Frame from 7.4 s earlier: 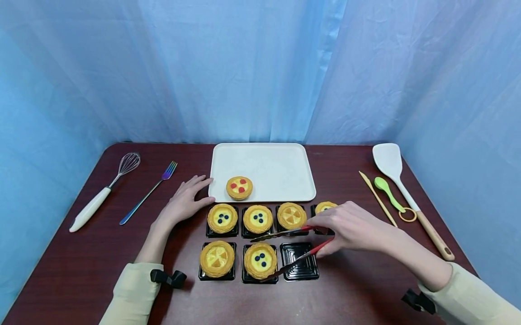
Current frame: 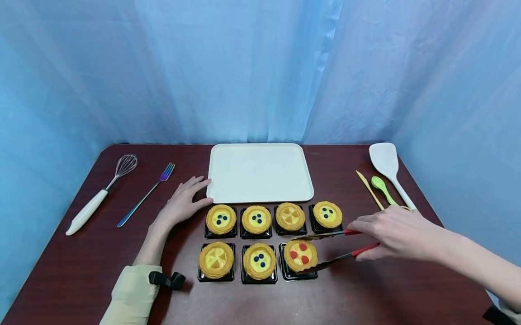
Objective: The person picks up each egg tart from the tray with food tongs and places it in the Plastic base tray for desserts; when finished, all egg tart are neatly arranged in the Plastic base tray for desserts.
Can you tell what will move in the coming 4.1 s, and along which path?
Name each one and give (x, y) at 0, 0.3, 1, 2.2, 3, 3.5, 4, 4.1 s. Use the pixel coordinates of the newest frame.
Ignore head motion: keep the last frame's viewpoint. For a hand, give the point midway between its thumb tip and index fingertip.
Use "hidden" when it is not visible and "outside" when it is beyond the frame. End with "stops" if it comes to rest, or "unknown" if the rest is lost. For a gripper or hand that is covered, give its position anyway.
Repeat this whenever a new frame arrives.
red-handled metal tongs: hidden (342, 246) (340, 247) (340, 247) (340, 247) (341, 247) (333, 215) (330, 194)

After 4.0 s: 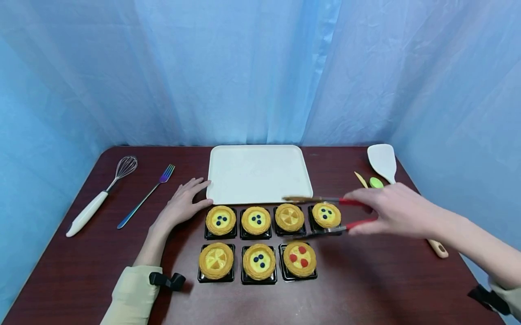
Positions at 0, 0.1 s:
red-handled metal tongs: (332, 215) (329, 195)
right hand: (347, 217) (346, 206)

